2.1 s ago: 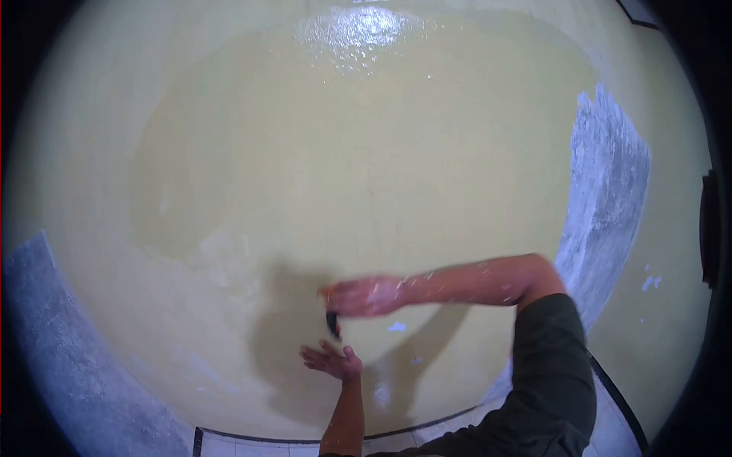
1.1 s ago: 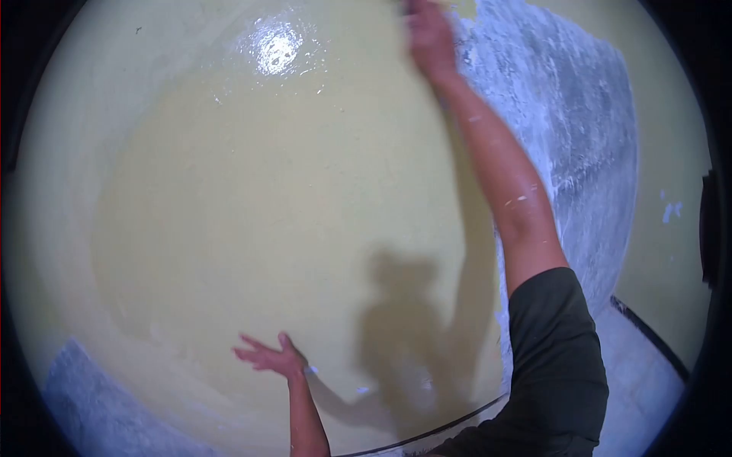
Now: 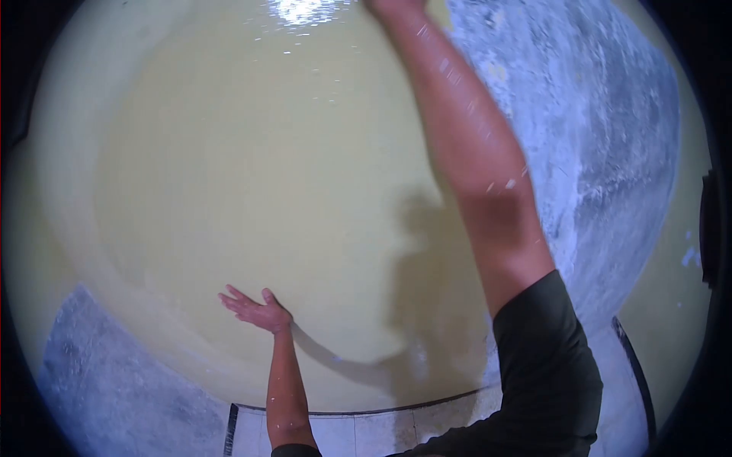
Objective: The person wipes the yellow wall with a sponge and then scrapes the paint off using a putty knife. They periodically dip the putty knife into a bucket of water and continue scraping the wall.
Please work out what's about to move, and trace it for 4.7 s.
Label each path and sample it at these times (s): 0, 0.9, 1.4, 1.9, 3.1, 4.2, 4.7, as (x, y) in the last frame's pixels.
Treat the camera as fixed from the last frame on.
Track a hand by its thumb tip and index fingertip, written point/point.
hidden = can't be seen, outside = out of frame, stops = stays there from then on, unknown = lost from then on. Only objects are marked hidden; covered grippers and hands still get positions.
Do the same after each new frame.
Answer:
black and orange sponge: (342, 260) (196, 126) (286, 369) hidden outside hidden hidden
right hand: outside (193, 134)/(181, 110) (286, 367)/(275, 365) (258, 240)/(245, 217) (533, 456)/(534, 456) (545, 428)/(549, 427) (548, 440)/(546, 445)

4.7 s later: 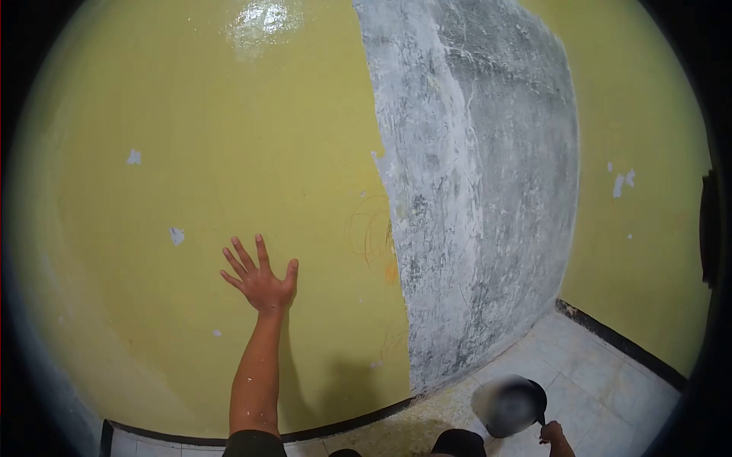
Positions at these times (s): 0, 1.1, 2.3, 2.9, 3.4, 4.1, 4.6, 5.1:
metal putty knife: (542, 422) (415, 388) (417, 364) (419, 375) stops
left hand: (292, 260)/(258, 234) (316, 281)/(295, 247) (342, 310)/(329, 279) stops
right hand: (541, 432)/(541, 439) (413, 398)/(417, 390) (418, 379)/(420, 367) (421, 386)/(421, 375) stops

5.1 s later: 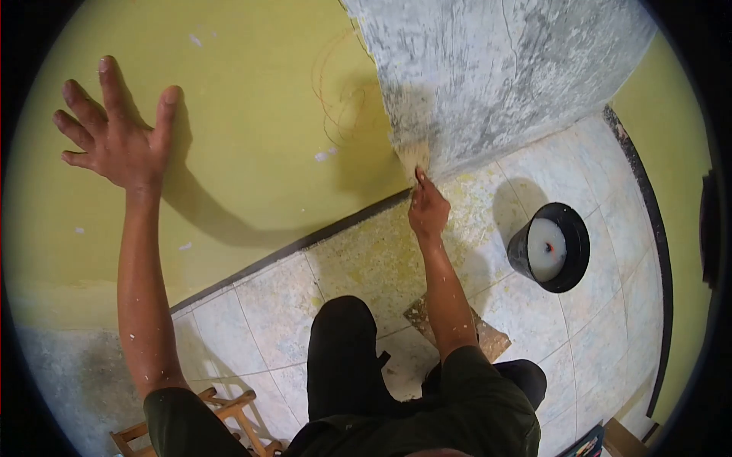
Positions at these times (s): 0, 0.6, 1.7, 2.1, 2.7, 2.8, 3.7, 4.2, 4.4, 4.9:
metal putty knife: (416, 162) (417, 161) (411, 152) (409, 133) (411, 128) (412, 152) (409, 144) (414, 146) (413, 141) (414, 124)
right hand: (419, 183)/(419, 167) (418, 183)/(418, 167) (412, 175)/(414, 157) (411, 171)/(413, 152) (414, 163)/(415, 145) (412, 173)/(414, 157) (408, 168)/(412, 149) (414, 168)/(414, 150) (413, 170)/(415, 154) (417, 160)/(425, 141)

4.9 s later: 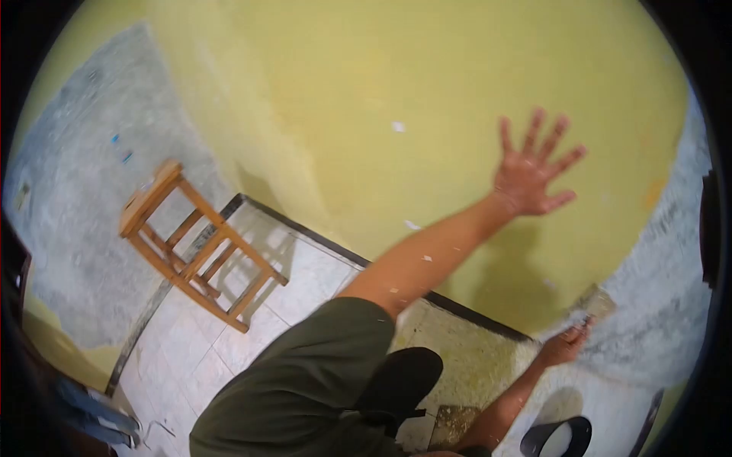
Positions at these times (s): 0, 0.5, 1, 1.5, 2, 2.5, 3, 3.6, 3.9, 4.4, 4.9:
metal putty knife: (592, 310) (620, 394) (621, 375) (622, 353) (621, 330) (594, 308) (595, 306) (619, 278) (608, 292) (598, 310) (603, 298)
left hand: (570, 197)/(582, 148) (565, 193)/(573, 145) (587, 207)/(584, 146) (590, 210)/(585, 153) (620, 236)/(634, 185) (622, 247)/(645, 199) (624, 237)/(645, 200) (599, 236)/(627, 213) stops
right hand: (578, 328)/(587, 322) (601, 415)/(620, 402) (536, 450)/(536, 449) outside (607, 361)/(627, 333) (584, 323)/(596, 309) (586, 319)/(598, 307) (602, 302)/(615, 289) (593, 311)/(607, 299) (591, 316)/(605, 304) (590, 317)/(603, 302)

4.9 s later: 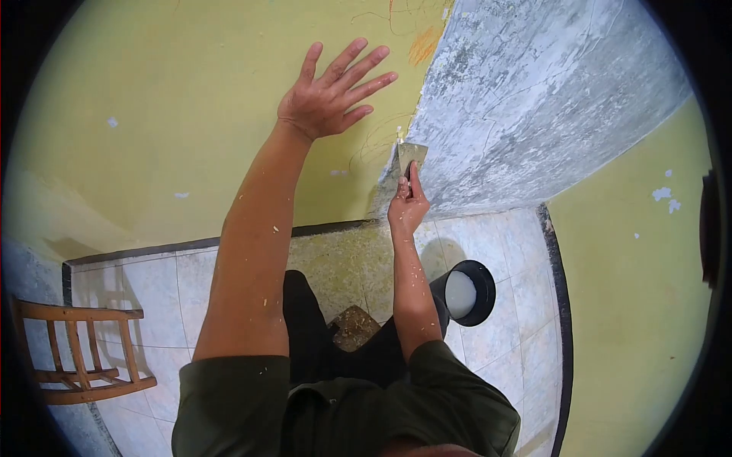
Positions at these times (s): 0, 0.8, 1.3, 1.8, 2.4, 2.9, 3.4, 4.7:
metal putty knife: (411, 162) (412, 170) (430, 121) (414, 159) (411, 154) (416, 144) (416, 138) (422, 135)
right hand: (405, 185)/(413, 166) (411, 179)/(421, 161) (419, 151)/(431, 131) (409, 169)/(421, 151) (408, 169)/(416, 152) (409, 171)/(418, 151) (411, 164)/(420, 144) (414, 161)/(423, 143)

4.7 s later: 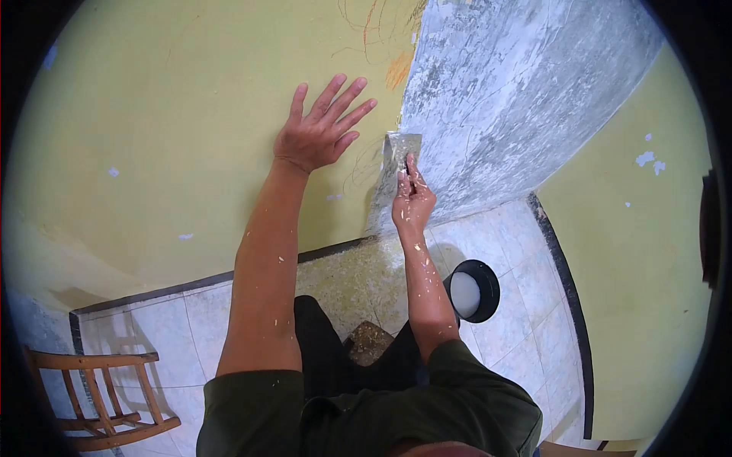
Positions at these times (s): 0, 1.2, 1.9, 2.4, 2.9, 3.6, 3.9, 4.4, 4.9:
metal putty knife: (406, 152) (411, 159) (408, 159) (407, 145) (425, 99) (425, 108) (424, 111) (422, 116) (434, 76)
right hand: (403, 177)/(408, 159) (407, 171)/(414, 156) (410, 172)/(415, 154) (407, 166)/(412, 146) (420, 132)/(426, 113) (423, 130)/(431, 111) (417, 137)/(422, 119) (423, 133)/(429, 113) (430, 108)/(437, 90)

